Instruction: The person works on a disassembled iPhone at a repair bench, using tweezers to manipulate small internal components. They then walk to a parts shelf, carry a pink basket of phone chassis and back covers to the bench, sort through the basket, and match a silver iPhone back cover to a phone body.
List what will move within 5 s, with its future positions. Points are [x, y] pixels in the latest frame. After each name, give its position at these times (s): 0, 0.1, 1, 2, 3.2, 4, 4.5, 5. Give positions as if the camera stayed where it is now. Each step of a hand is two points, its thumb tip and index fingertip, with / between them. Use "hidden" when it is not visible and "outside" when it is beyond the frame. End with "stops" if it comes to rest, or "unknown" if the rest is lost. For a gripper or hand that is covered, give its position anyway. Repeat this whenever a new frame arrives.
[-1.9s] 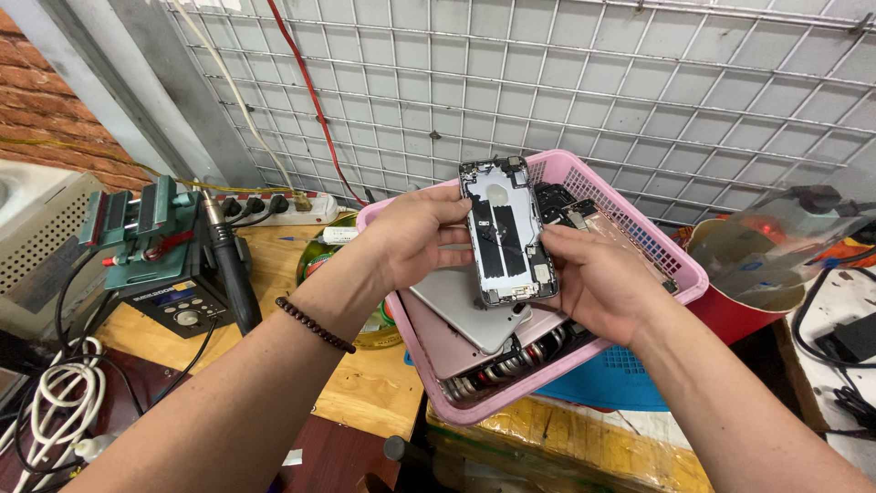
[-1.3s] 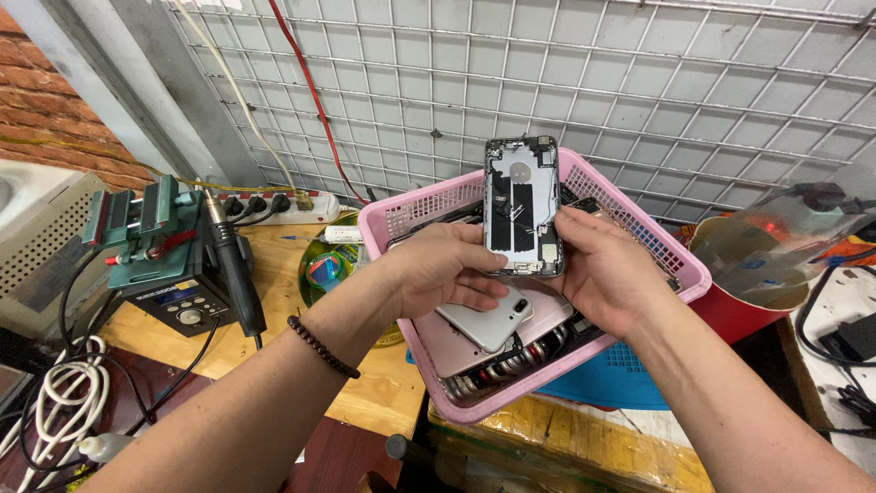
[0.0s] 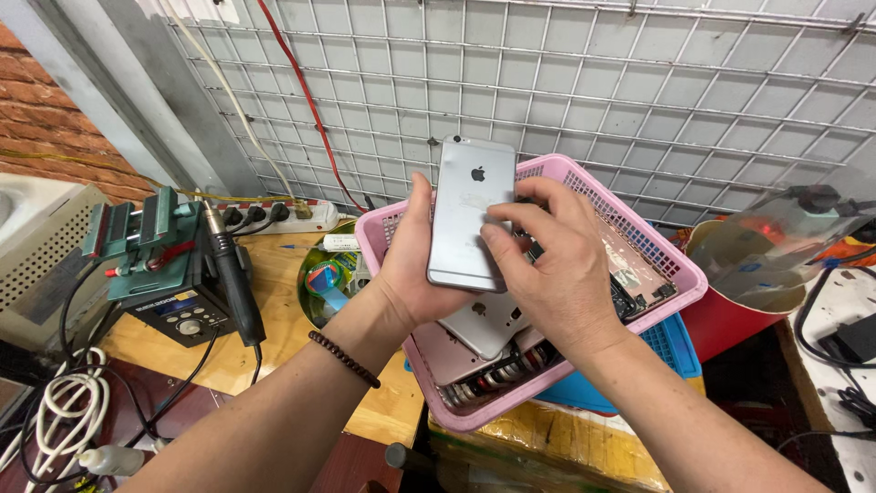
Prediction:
grey iPhone housing with black adhesive strips: [472, 214] [475, 218] [455, 210] [508, 221] [464, 298] stops
large silver iPhone back housing: hidden hidden hidden hidden [562, 192] [522, 193] stops
rose gold phone chassis: [628, 260] [628, 260] [605, 245] [575, 275] stops
left hand: [416, 173]/[504, 186] [426, 174]/[511, 186] [445, 165]/[479, 201] [507, 252]/[466, 210] [493, 214]/[506, 192] [463, 224]/[481, 213] stops
right hand: [491, 236]/[496, 213] [495, 231]/[501, 200] [574, 280]/[608, 219] [622, 272]/[626, 253] [633, 166]/[612, 160] [561, 185]/[541, 175] [559, 179]/[544, 168] [560, 180]/[546, 166]

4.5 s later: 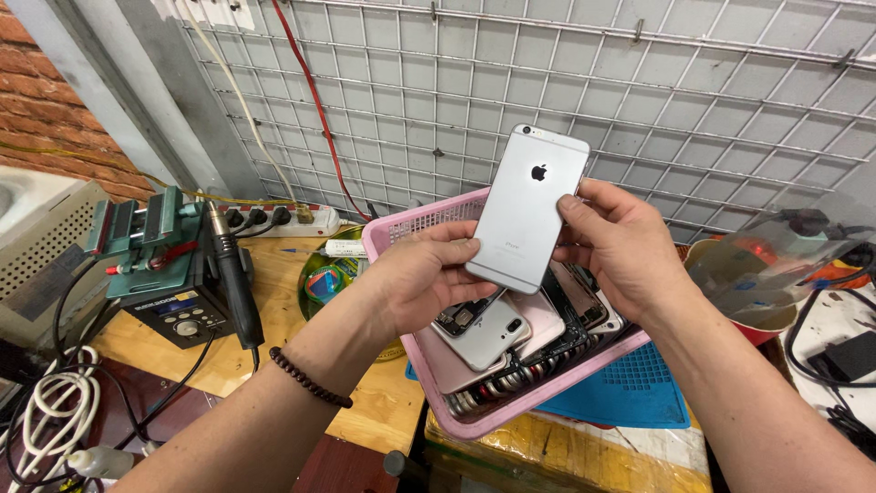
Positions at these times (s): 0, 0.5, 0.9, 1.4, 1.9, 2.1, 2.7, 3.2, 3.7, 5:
large silver iPhone back housing: [528, 208] [529, 209] [527, 209] [525, 211] [543, 231] [530, 233] [527, 236] stops
left hand: [473, 239]/[487, 228] [473, 241]/[487, 230] [474, 238]/[488, 229] [492, 239]/[503, 224] [499, 235]/[500, 232] [496, 244]/[505, 233] [492, 250]/[498, 236] [490, 254]/[496, 240] [494, 254]/[500, 238] [518, 212]/[523, 202]
right hand: [567, 200]/[552, 189] [567, 201]/[553, 187] [566, 201]/[556, 188] [557, 213]/[547, 206] [583, 223]/[539, 216] [569, 226]/[529, 224] [567, 229]/[533, 215] [566, 230]/[531, 219] [570, 231]/[535, 220] [543, 245]/[523, 219]

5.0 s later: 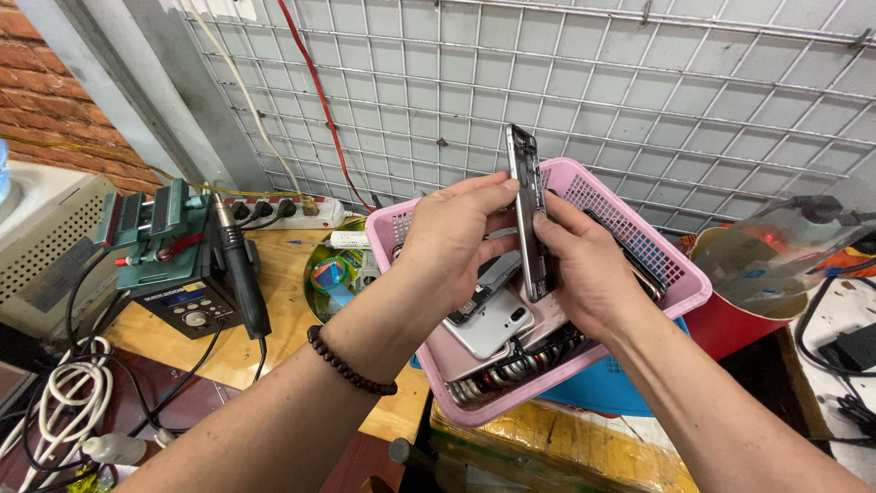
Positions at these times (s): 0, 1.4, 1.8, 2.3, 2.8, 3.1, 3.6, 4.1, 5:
large silver iPhone back housing: [527, 212] [500, 210] [506, 218] [509, 226] [493, 209] [470, 221] [462, 226] [467, 230] [450, 219]
left hand: [512, 183]/[517, 175] [464, 192]/[474, 181] [461, 194]/[468, 179] [464, 186]/[471, 179] [486, 166]/[518, 186] [432, 162]/[500, 174] [422, 167]/[500, 173] [427, 173]/[502, 180] [402, 169]/[485, 171]
right hand: [537, 217]/[518, 193] [527, 211]/[529, 173] [528, 217]/[541, 166] [536, 223]/[542, 181] [505, 227]/[504, 196] [512, 213]/[514, 178] [518, 200]/[509, 168] [523, 208]/[514, 179] [551, 212]/[528, 215]

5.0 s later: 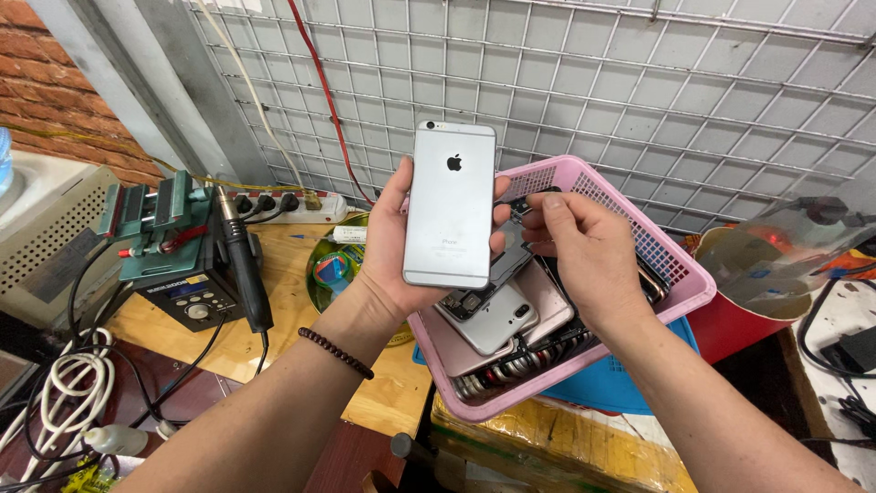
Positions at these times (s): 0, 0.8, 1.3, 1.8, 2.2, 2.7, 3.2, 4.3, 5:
large silver iPhone back housing: [450, 205] [447, 204] [230, 245] outside outside outside outside outside outside
left hand: [404, 156]/[486, 158] [404, 159]/[485, 159] [135, 217]/[245, 198] outside outside outside outside outside outside
right hand: [550, 200]/[528, 204] [489, 224]/[491, 188] [276, 245]/[254, 248] outside outside outside outside outside outside

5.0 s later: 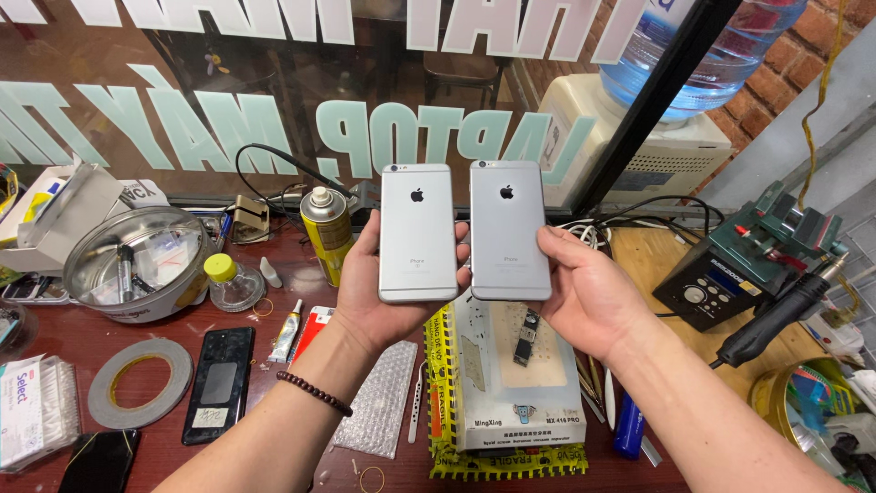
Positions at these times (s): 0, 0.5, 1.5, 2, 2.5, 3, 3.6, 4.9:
grey iPhone housing with black adhesive strips: outside outside outside outside outside outside outside [845, 364]
large silver iPhone back housing: [509, 230] [512, 230] [536, 237] [581, 270] [833, 444] outside outside hidden
small silver iPhone body: [418, 233] [422, 239] [402, 288] [382, 300] stops
left hand: [374, 210]/[444, 207] [382, 215]/[451, 212] [421, 299]/[386, 284] [450, 258]/[445, 256] [792, 417]/[792, 405] outside outside [788, 300]/[812, 317]
right hand: [544, 224]/[504, 223] [548, 228]/[511, 224] [563, 243]/[549, 240] [612, 279]/[591, 270] [823, 455]/[865, 418] outside outside outside

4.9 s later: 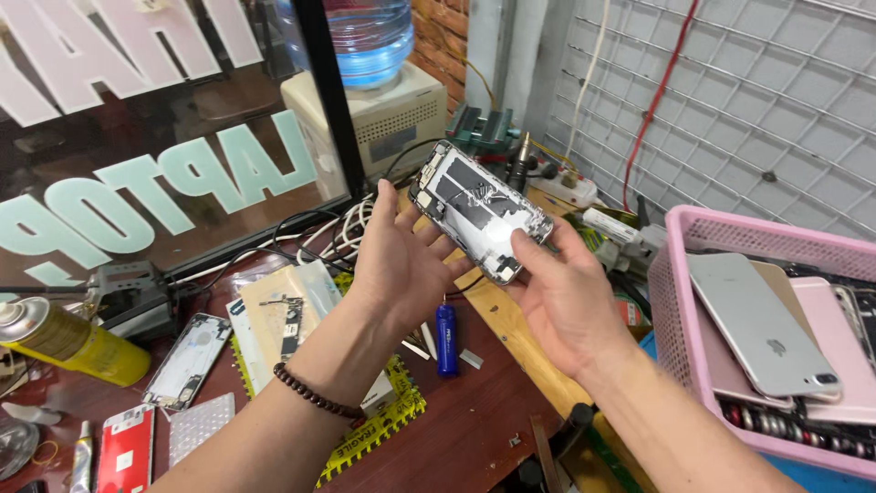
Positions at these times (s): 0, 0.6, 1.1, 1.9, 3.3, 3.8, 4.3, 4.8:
grey iPhone housing with black adhesive strips: [480, 211] [280, 211] [225, 238] [265, 230] [249, 222] [246, 230] [243, 234] [238, 237]
left hand: [389, 187]/[437, 190] [281, 207]/[293, 191] [223, 244]/[230, 240] [282, 263]/[298, 248] [258, 242]/[238, 213] [258, 251]/[243, 218] [252, 261]/[230, 213] [248, 264]/[226, 219]
right hand: [523, 236]/[517, 214] [352, 250]/[339, 232] [332, 229]/[317, 221] [307, 227]/[310, 197] [312, 220]/[315, 188] [302, 224]/[306, 191] [302, 228]/[303, 197] [297, 230]/[297, 199]

